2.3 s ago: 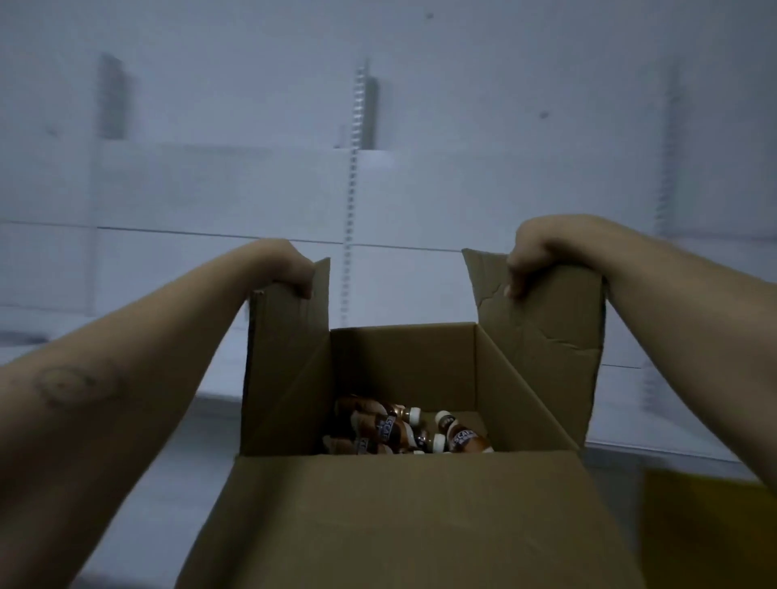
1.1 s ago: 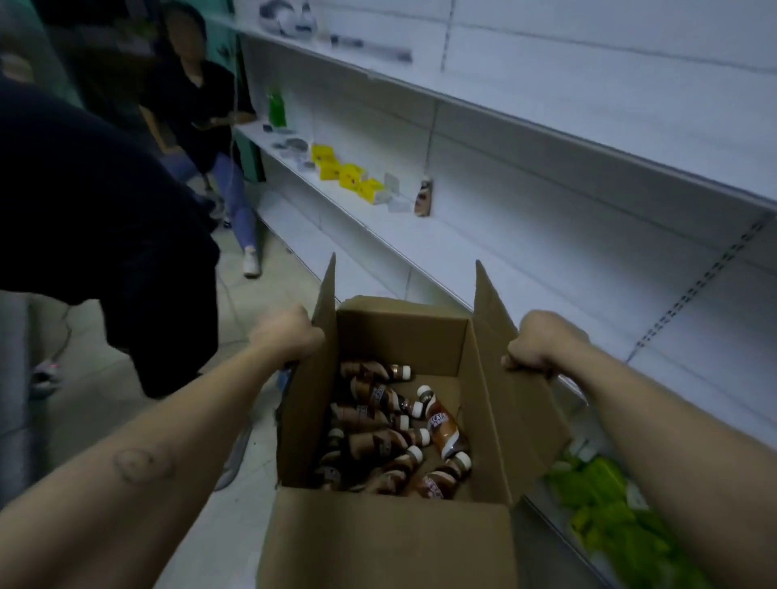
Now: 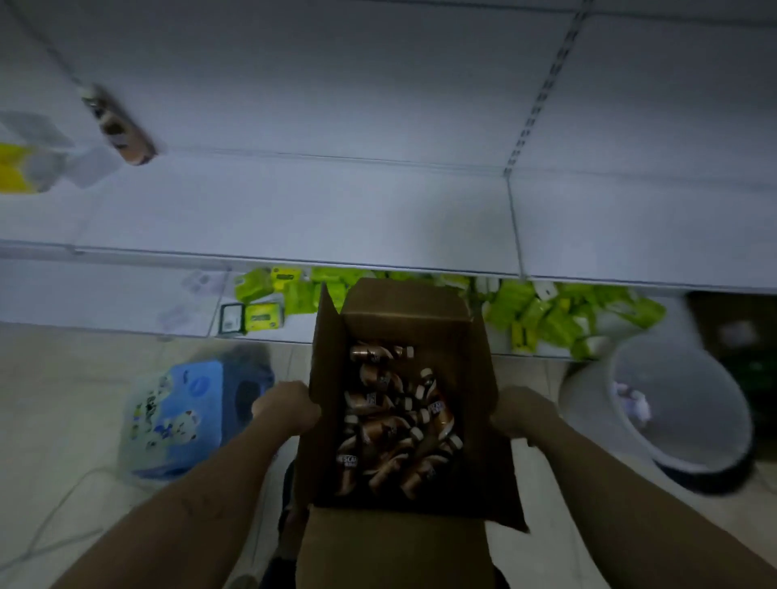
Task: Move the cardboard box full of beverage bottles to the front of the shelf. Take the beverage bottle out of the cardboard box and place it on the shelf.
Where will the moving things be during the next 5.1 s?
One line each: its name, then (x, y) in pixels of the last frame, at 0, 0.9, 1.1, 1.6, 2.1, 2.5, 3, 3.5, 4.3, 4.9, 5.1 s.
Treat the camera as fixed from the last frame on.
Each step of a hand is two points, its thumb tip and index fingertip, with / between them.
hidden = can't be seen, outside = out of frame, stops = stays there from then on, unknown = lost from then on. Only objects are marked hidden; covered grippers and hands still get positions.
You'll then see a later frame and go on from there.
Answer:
open cardboard box: (404, 419) (442, 502) (446, 480) (423, 453) (380, 476) (368, 465) (384, 466) stops
brown Nescafe bottle: (347, 459) (381, 467) (396, 434) (400, 410) (368, 435) (357, 429) (361, 426) (387, 432) (393, 438) (344, 403) (324, 370)
brown Nescafe bottle: (430, 468) (414, 557) (409, 518) (392, 470) (357, 484) (345, 477) (352, 471) (359, 482) (374, 487) (328, 466) (301, 434)
brown Nescafe bottle: (391, 426) (422, 487) (426, 465) (416, 447) (393, 467) (383, 461) (392, 465) (392, 465) (392, 465) (392, 465) hidden
brown Nescafe bottle: (392, 460) (397, 507) (400, 478) (394, 445) (370, 461) (361, 454) (368, 457) (368, 457) (368, 457) hidden hidden
brown Nescafe bottle: (376, 402) (434, 456) (442, 440) (433, 433) (410, 458) (400, 453) (409, 455) (409, 455) (409, 455) (409, 455) hidden
brown Nescafe bottle: (437, 407) (469, 530) (463, 514) (434, 490) (400, 509) (393, 501) (407, 507) (407, 507) (407, 507) (407, 507) hidden
left hand: (315, 406)/(302, 409) (414, 404)/(393, 393) (432, 394)/(414, 386) (435, 393)/(422, 385) (420, 421)/(409, 412) (401, 387)/(410, 382) (379, 444)/(396, 446) (368, 442)/(387, 428) (377, 448)/(399, 435) (353, 427)/(390, 401) (340, 398)/(376, 362)
right hand: (487, 412)/(496, 407) outside outside (438, 544)/(429, 548) (390, 553)/(384, 556) (350, 565)/(356, 581) (372, 483)/(392, 498) (369, 473)/(364, 491) (377, 472)/(381, 501) (348, 461)/(375, 492) (333, 431)/(356, 458)

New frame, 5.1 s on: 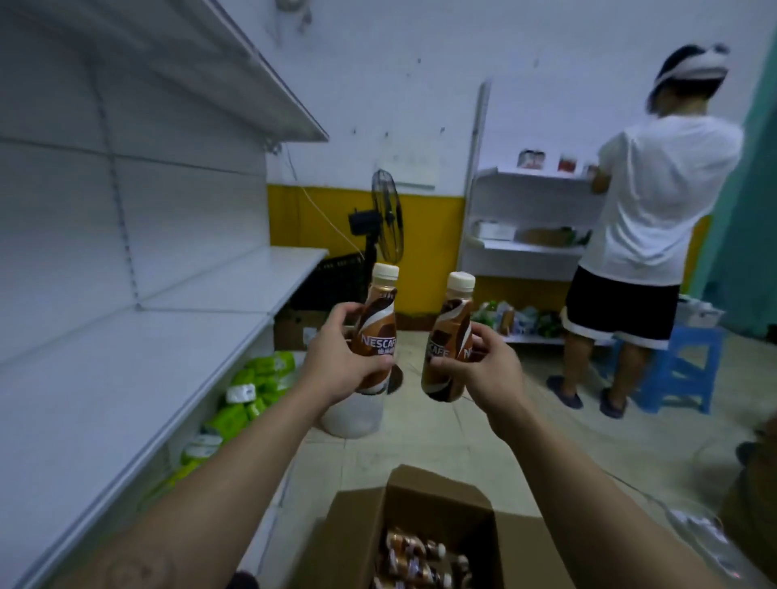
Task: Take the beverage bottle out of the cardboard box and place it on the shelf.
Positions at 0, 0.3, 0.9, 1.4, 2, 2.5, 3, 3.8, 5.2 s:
brown Nescafe bottle: (376, 333) (285, 309) outside hidden hidden hidden hidden hidden hidden
brown Nescafe bottle: (449, 340) (358, 312) outside hidden hidden hidden hidden hidden hidden
left hand: (397, 363)/(365, 311) (312, 337)/(280, 303) outside unknown
right hand: (433, 363)/(453, 325) (340, 342)/(357, 304) outside unknown

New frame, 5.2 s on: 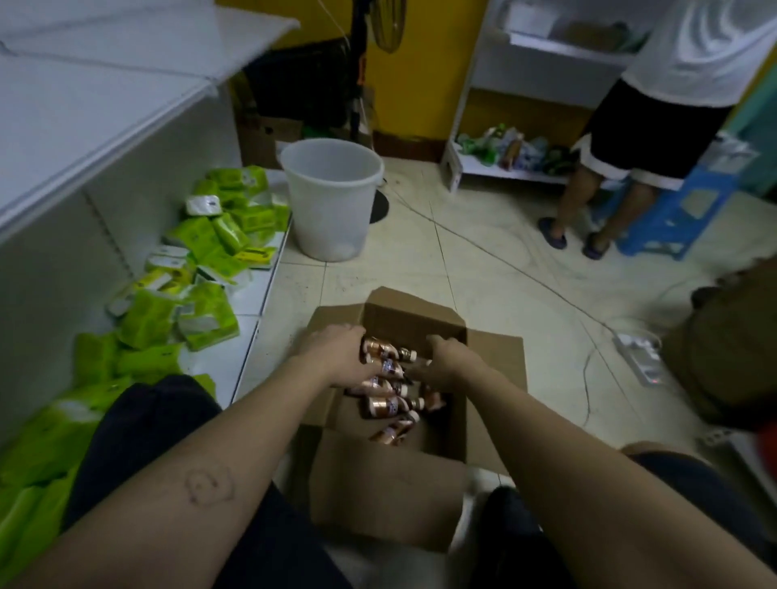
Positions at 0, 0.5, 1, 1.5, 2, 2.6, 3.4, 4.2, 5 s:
brown Nescafe bottle: (391, 406) (391, 406) (395, 401) (386, 423) (387, 397) (377, 220) outside hidden hidden
brown Nescafe bottle: (396, 430) (396, 430) (393, 427) (405, 431) (406, 404) (415, 233) outside hidden hidden
left hand: (382, 365)/(365, 331) (397, 394)/(392, 382) (386, 403)/(384, 385) (383, 437)/(377, 421) (392, 410)/(381, 400) (388, 261)/(369, 230) outside unknown
right hand: (402, 371)/(424, 346) (403, 423)/(407, 416) (381, 428)/(384, 432) (393, 434)/(414, 434) (394, 420)/(405, 410) (392, 263)/(415, 234) outside unknown

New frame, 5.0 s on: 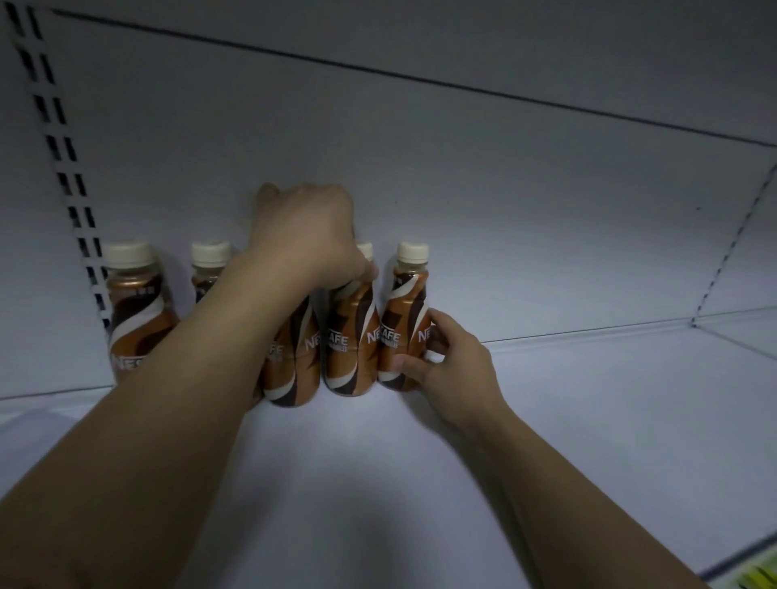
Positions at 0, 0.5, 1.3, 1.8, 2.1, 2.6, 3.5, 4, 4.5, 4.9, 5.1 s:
left hand: (382, 261)/(345, 239) (373, 265)/(340, 239) (589, 355)/(571, 271) outside unknown
right hand: (395, 360)/(408, 324) (386, 363)/(391, 325) (578, 372)/(640, 294) outside unknown

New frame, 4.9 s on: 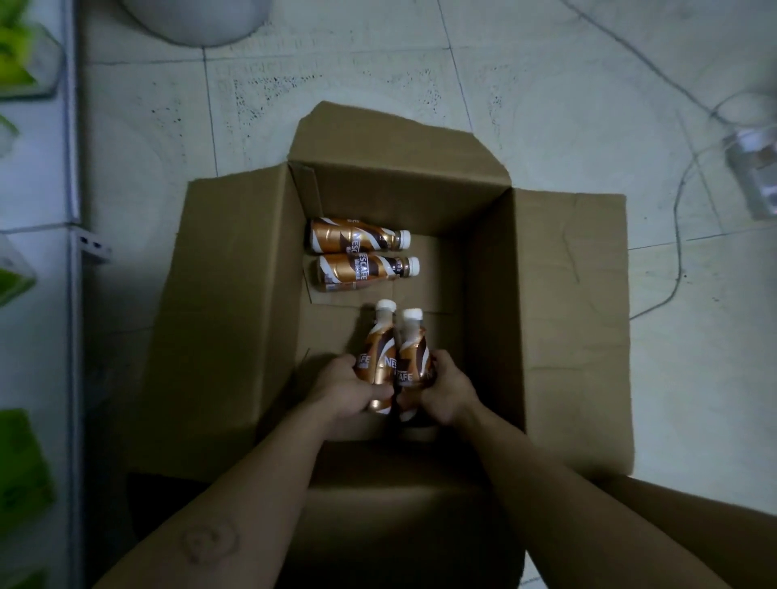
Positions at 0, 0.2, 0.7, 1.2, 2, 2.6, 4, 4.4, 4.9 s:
brown Nescafe bottle: (380, 357) (390, 316) hidden hidden hidden hidden hidden hidden hidden
brown Nescafe bottle: (413, 364) (437, 326) hidden hidden hidden hidden hidden hidden hidden
left hand: (394, 394)/(375, 367) (406, 367)/(381, 323) unknown
right hand: (401, 401)/(418, 358) (411, 360)/(440, 316) unknown

